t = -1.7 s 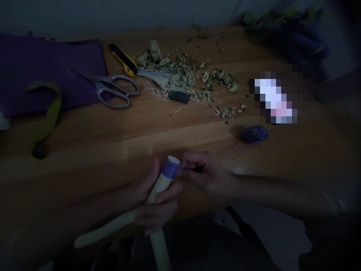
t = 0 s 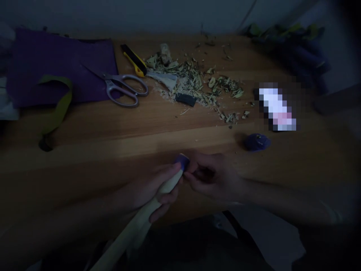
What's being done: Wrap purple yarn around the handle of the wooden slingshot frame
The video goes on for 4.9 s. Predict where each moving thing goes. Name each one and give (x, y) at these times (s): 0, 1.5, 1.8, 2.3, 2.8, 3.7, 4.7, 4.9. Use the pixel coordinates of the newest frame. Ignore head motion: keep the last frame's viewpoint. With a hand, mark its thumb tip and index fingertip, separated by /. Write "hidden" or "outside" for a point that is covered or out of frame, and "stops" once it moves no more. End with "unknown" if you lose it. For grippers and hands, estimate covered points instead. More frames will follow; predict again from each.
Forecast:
Y-shaped wooden slingshot frame: (151, 208) (146, 207) (142, 233) (124, 217) (134, 208) (149, 203) (149, 199) (147, 194)
ball of purple yarn: (257, 142) (259, 114) (262, 114) (265, 114) (272, 124) (250, 118) stops
left hand: (179, 163)/(180, 187) (179, 179)/(170, 202) (187, 226)/(171, 244) (161, 204)/(141, 230) (167, 184)/(152, 213) (173, 167)/(173, 190) (167, 160)/(171, 180) (163, 155)/(166, 175)
right hand: (187, 178)/(192, 180) (251, 122)/(254, 107) (245, 79)/(241, 82) (256, 122)/(253, 110) (265, 128)/(258, 119) (178, 165)/(177, 156) (188, 184)/(194, 191) (177, 174)/(190, 183)

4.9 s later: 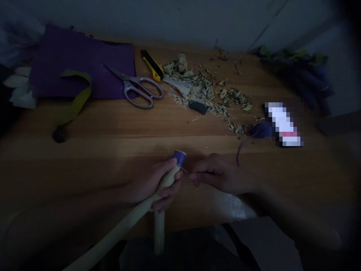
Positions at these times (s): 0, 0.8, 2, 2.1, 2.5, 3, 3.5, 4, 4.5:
Y-shaped wooden slingshot frame: (158, 196) (163, 199) (159, 239) (159, 244) (156, 232) (158, 217) (160, 203) (160, 194) (174, 187)
left hand: (175, 159)/(178, 179) (182, 172)/(181, 186) (196, 235)/(197, 251) (194, 244)/(192, 261) (194, 213)/(191, 231) (191, 187)/(184, 197) (179, 168)/(183, 188) (180, 163)/(185, 188) (190, 192)/(180, 195)
right hand: (189, 179)/(201, 189) (184, 171)/(191, 182) (191, 204)/(192, 206) (191, 216)/(194, 214) (187, 201)/(191, 202) (191, 188)/(197, 187) (190, 182)/(194, 184) (184, 173)/(189, 171) (190, 167)/(184, 156)

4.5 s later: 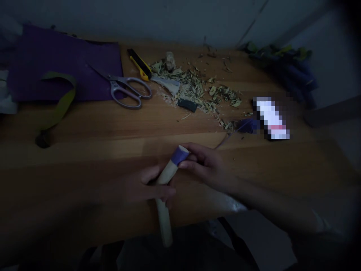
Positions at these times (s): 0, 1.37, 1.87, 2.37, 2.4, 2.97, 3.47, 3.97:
Y-shaped wooden slingshot frame: (162, 187) hidden (161, 193) (168, 194) (169, 194) (162, 189) (157, 197) (156, 198)
right hand: (177, 165)/(173, 155) (187, 161)/(187, 160) (180, 155)/(182, 167) (176, 162)/(171, 161) (176, 162)/(171, 160) (175, 159)/(178, 165) (176, 165)/(179, 173) (174, 166)/(179, 170)

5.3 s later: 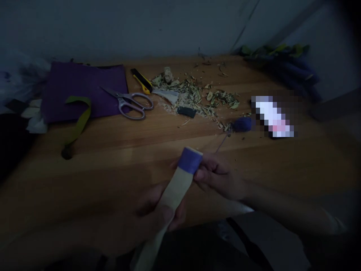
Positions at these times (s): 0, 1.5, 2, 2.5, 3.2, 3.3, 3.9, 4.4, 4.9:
right hand: (193, 172)/(179, 176) (183, 165)/(183, 166) (180, 168)/(179, 170) (185, 162)/(185, 167) (178, 162)/(176, 157) (178, 162)/(176, 160) (179, 161)/(186, 163) stops

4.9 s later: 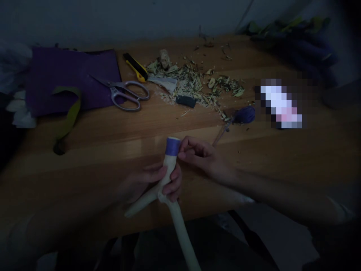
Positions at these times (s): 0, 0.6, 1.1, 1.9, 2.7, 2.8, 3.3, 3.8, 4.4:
Y-shaped wooden slingshot frame: (164, 188) (157, 215) (164, 209) (172, 202) (169, 190) stops
left hand: (169, 168)/(173, 181) (177, 213)/(166, 224) unknown
right hand: (177, 155)/(185, 158) (178, 184)/(178, 187) (181, 184)/(184, 188) (185, 176)/(189, 177) (182, 161)/(189, 163) (181, 155)/(191, 158) (185, 139)/(185, 155) (188, 140)/(179, 139) (179, 160)/(180, 167)

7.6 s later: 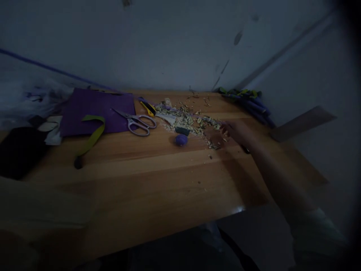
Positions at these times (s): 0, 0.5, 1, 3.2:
Y-shaped wooden slingshot frame: hidden hidden (153, 188) (173, 184)
right hand: (223, 124)/(221, 130) (228, 115)/(228, 116) (203, 143)/(193, 131) (179, 167)/(182, 168)

